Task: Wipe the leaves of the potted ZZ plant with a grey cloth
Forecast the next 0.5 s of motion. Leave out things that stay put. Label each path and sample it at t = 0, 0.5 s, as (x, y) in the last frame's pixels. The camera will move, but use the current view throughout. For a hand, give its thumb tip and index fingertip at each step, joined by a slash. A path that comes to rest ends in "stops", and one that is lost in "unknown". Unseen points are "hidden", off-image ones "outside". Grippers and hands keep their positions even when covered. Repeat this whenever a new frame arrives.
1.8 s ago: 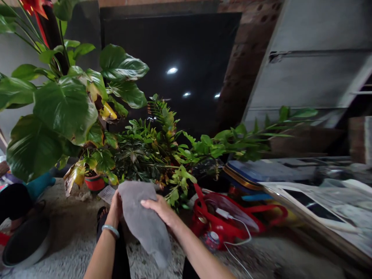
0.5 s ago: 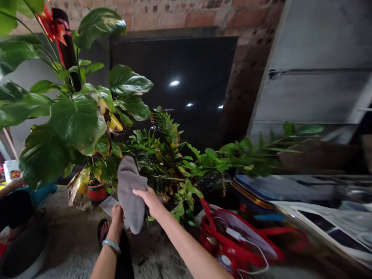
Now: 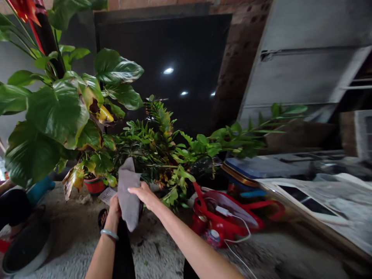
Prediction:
grey cloth: (128, 195) (143, 185)
right hand: (128, 192)/(128, 190) (144, 183)/(144, 182)

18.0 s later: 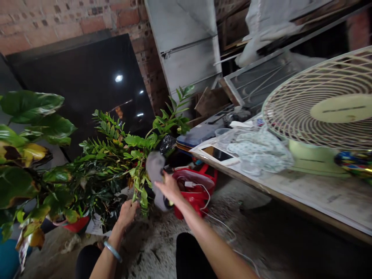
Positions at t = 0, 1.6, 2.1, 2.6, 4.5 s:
grey cloth: (157, 178) (165, 189) (173, 203) (157, 248) (90, 231)
left hand: (136, 203)/(138, 209) (130, 203)/(134, 209) (129, 204)/(131, 205) (106, 223)/(106, 219) (94, 226)/(95, 225)
right hand: (158, 184)/(158, 175) (161, 194)/(161, 184) (167, 201)/(165, 190) (169, 262)/(160, 242) (91, 224)/(86, 224)

